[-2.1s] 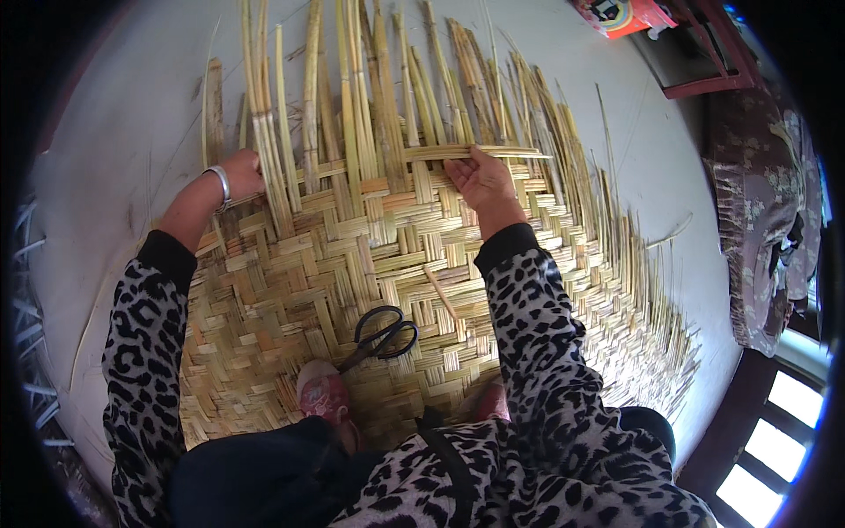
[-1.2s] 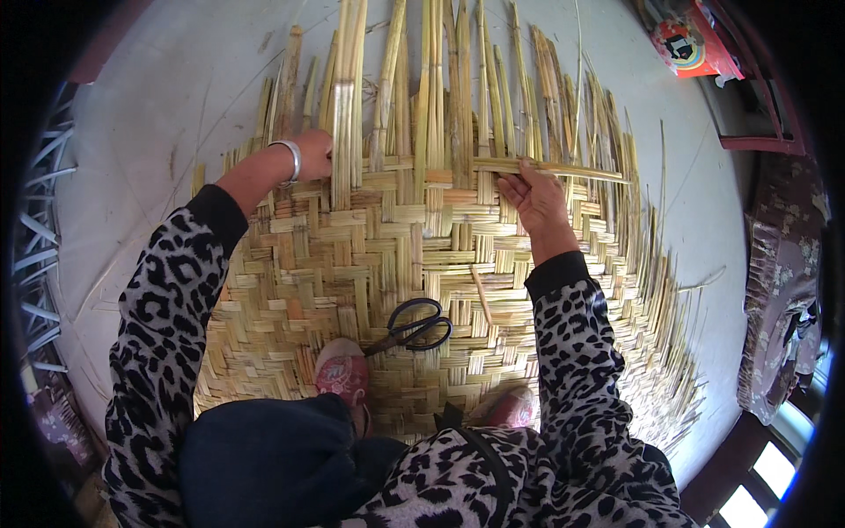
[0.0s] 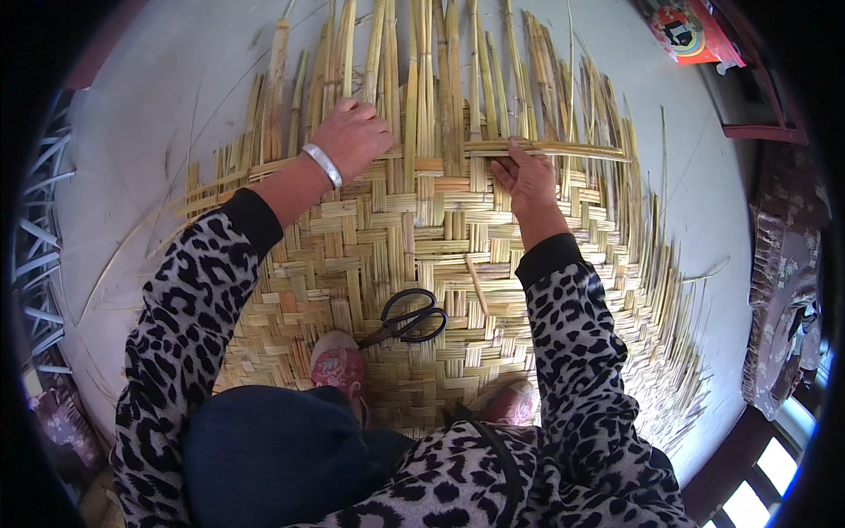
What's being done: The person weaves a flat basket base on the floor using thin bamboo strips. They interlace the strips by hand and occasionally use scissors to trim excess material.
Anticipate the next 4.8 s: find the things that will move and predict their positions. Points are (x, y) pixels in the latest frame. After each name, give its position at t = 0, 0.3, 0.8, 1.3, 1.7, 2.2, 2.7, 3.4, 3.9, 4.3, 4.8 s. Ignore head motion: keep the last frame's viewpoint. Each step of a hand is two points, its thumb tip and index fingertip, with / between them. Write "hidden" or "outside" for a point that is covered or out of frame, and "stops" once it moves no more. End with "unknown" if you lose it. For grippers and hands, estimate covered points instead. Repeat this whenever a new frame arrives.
flat split bamboo weaving strip: (539, 148) (537, 148) (533, 149) (534, 148) (538, 161) (560, 160) (554, 137) (522, 91) (512, 81) (498, 78) (527, 133)
left hand: (370, 147)/(375, 145) (367, 148)/(372, 147) (370, 156)/(373, 152) (371, 157)/(375, 153) (371, 164)/(378, 153) (499, 157)/(495, 143) (505, 155)/(486, 150) (499, 137)/(483, 139) (490, 134)/(476, 135) (489, 132)/(477, 136) (501, 148)/(487, 148)
right hand: (512, 141)/(513, 141) (512, 141)/(513, 142) (511, 141)/(510, 143) (509, 142)/(510, 143) (512, 151)/(512, 152) (569, 153)/(554, 153) (598, 116)/(566, 125) (538, 131)/(545, 131) (529, 133)/(543, 123) (526, 128)/(538, 124) (549, 130)/(543, 121)

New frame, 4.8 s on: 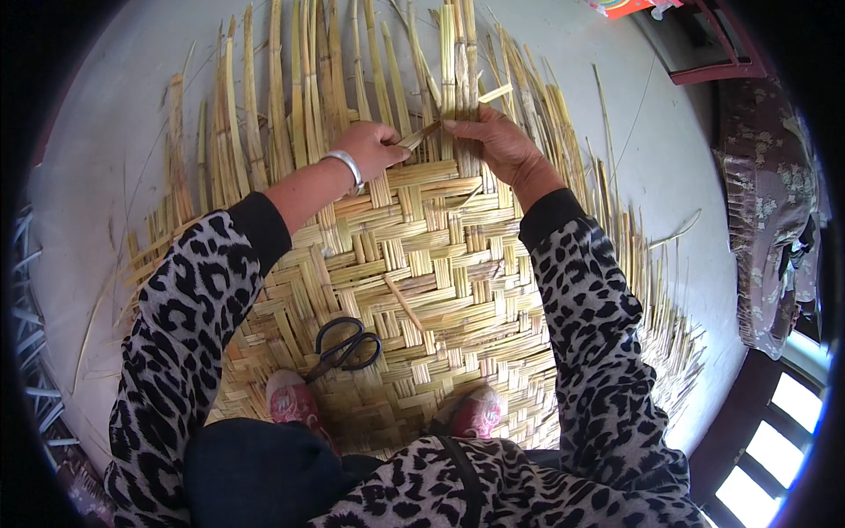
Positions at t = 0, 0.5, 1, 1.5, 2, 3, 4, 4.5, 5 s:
flat split bamboo weaving strip: (433, 128) (434, 141) (440, 139) (449, 144) (456, 142) (490, 138) (475, 128) (478, 128) (457, 139)
left hand: (407, 152)/(394, 155) (408, 153)/(398, 157) (411, 154)/(395, 155) (411, 158)/(391, 162) (422, 152)/(401, 149) (495, 152)/(481, 140) (489, 131)/(471, 121) (479, 133)/(478, 127) (467, 139)/(469, 120)
right hand: (449, 120)/(445, 111) (481, 112)/(476, 105) (487, 118)/(486, 107) (495, 137)/(493, 127) (490, 136)/(489, 126) (530, 131)/(520, 125) (533, 92)/(511, 98) (520, 109)/(508, 105) (487, 135)/(495, 113)

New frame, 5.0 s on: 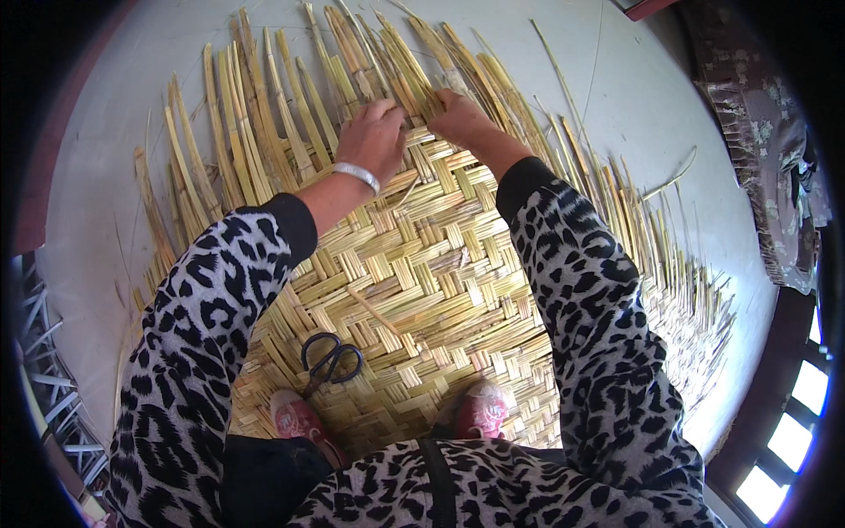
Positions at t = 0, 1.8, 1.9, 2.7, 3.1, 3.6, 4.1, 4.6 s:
dark-handled scissors: (326, 363) (326, 363) (326, 363) (326, 363) (329, 359) (334, 342) (203, 331) (149, 383)
flat split bamboo weaving strip: (417, 135) (386, 168) (386, 168) (339, 176) (339, 176) (339, 176) hidden hidden
long curved bamboo strip: (120, 361) (120, 361) (120, 361) (120, 361) (120, 361) (136, 309) (106, 368) (92, 405)
left hand: (404, 134)/(403, 115) (351, 189)/(347, 171) (351, 191)/(348, 171) (223, 283)/(223, 272) (152, 292)/(160, 289) (137, 297)/(143, 299) (123, 327)/(128, 332) (107, 357)/(113, 359)
right hand: (427, 124)/(435, 99) (403, 163)/(414, 138) (404, 164)/(415, 138) (390, 217)/(394, 179) (348, 383)/(331, 374) (342, 331)/(340, 329) (195, 360)/(221, 341) (130, 392)/(167, 402)

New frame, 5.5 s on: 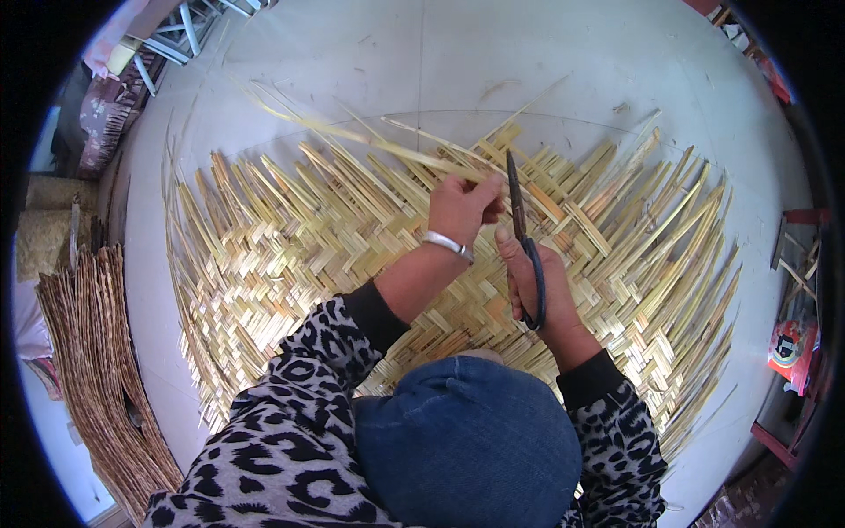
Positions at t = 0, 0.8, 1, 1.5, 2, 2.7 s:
dark-handled scissors: (523, 240) (532, 352) (529, 347) (490, 260) (491, 265) (492, 273)
long curved bamboo strip: (376, 143) (369, 127) stops
thin bamboo sliver: (528, 106) (528, 106) (528, 106) (530, 123) (505, 117) (542, 73)
left hand: (497, 180)/(495, 191) (471, 136)/(463, 133) (468, 145)/(460, 135) (466, 147)/(461, 137) (467, 135)/(458, 127) (459, 133)/(448, 129)
right hand: (501, 230)/(512, 275) (525, 368)/(545, 370) (521, 363)/(544, 360) (483, 281)/(517, 266) (488, 283)/(516, 276) (485, 288)/(514, 289)

